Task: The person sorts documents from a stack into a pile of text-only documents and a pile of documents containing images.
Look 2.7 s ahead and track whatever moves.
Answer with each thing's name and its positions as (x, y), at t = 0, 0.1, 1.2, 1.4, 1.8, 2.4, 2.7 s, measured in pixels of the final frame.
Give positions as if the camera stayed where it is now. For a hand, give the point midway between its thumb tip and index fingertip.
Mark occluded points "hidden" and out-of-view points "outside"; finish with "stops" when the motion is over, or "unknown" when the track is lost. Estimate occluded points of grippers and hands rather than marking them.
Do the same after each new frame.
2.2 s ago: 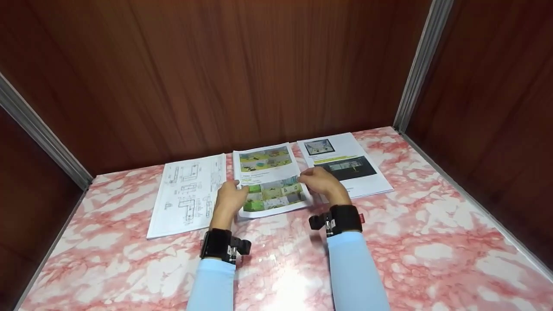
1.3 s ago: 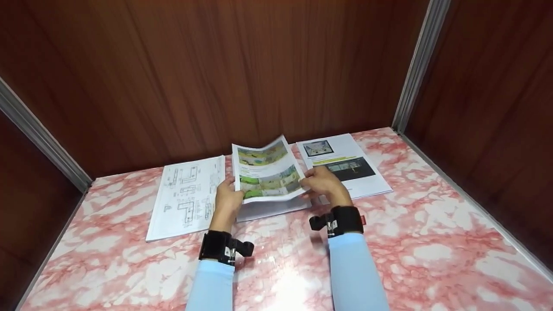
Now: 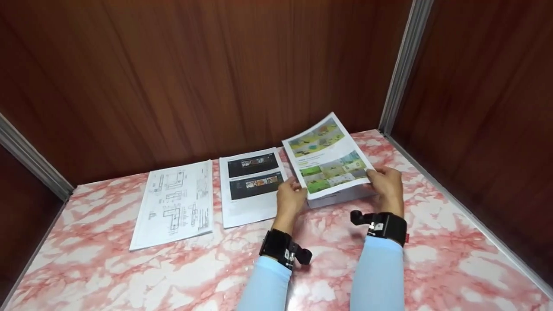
sheet with green and yellow pictures: (328, 158) (330, 161) (329, 169) stops
left hand: (305, 181) (310, 184) (312, 186) (312, 186) (313, 185) (304, 168) (294, 159)
right hand: (370, 167) (372, 167) (372, 173) (372, 174) (380, 178) (370, 155) (355, 144)

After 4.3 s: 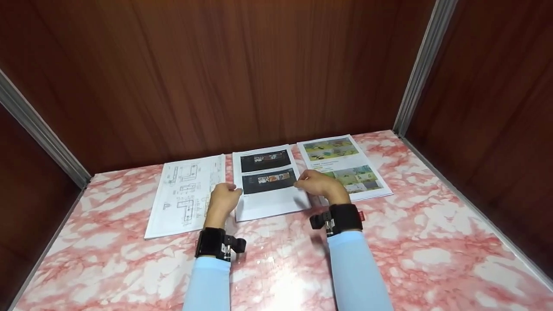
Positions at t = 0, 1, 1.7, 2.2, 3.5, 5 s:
sheet with two dark screenshots: (269, 181) (268, 180) (268, 180) (267, 172) (299, 145) (340, 166)
left hand: (241, 185) (243, 179) (245, 190) (240, 181) (277, 163) (324, 185)
right hand: (302, 182) (300, 172) (301, 180) (305, 174) (343, 152) (385, 166)

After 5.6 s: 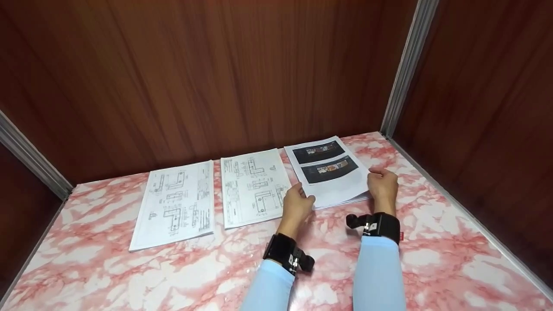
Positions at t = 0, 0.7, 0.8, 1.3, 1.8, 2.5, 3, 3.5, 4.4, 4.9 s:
left hand: (312, 187) (313, 187) (313, 187) (313, 187) (315, 188) (315, 187) (316, 182) (299, 164) (227, 179) (233, 190)
right hand: (375, 170) (376, 173) (376, 174) (374, 173) (372, 175) (372, 175) (373, 174) (372, 150) (299, 168) (294, 187)

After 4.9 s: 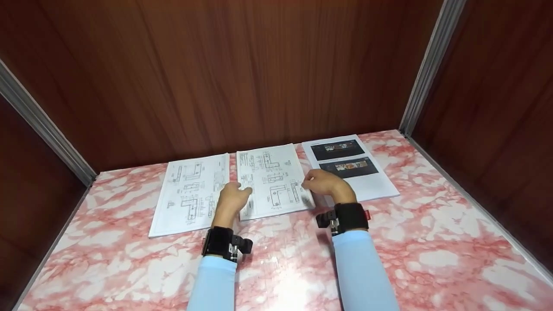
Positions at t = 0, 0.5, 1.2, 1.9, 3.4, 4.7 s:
technical drawing sheet: (272, 180) (271, 179) (271, 178) (271, 173) (256, 155) (189, 174)
left hand: (249, 183) (250, 182) (249, 180) (247, 183) (224, 165) (158, 189)
right hand: (310, 182) (305, 175) (303, 179) (307, 174) (291, 159) (230, 187)

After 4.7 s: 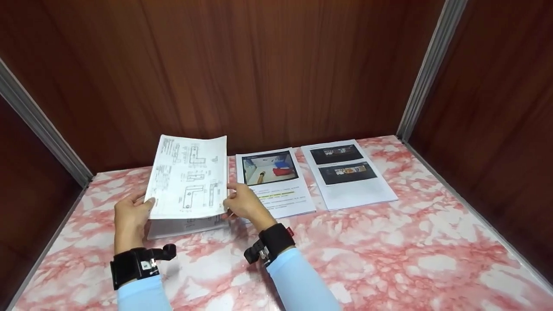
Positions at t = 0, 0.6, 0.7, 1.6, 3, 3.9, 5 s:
technical drawing sheet: (189, 176) (191, 189) (191, 190) (192, 195) stops
left hand: (157, 191) (160, 202) (161, 204) (162, 210) (156, 215) (152, 198) (240, 180)
right hand: (231, 189) (231, 202) (230, 202) (231, 210) (231, 202) (234, 194) (308, 172)

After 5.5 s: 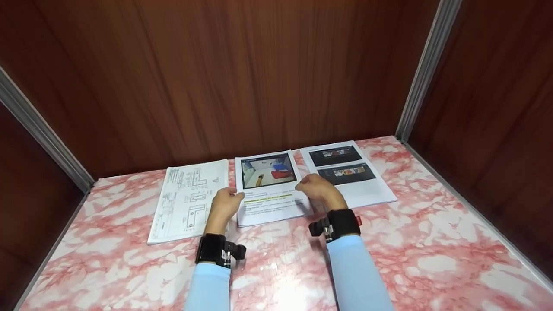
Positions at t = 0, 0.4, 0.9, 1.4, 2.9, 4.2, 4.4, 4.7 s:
sheet with photo and highlighted text: (271, 186) (271, 186) (271, 186) (271, 184) (348, 165) (343, 173) stops
left hand: (244, 189) (246, 189) (251, 185) (251, 190) (326, 186) (333, 191) stops
right hand: (304, 184) (304, 183) (304, 181) (307, 184) (389, 165) (388, 175) stops

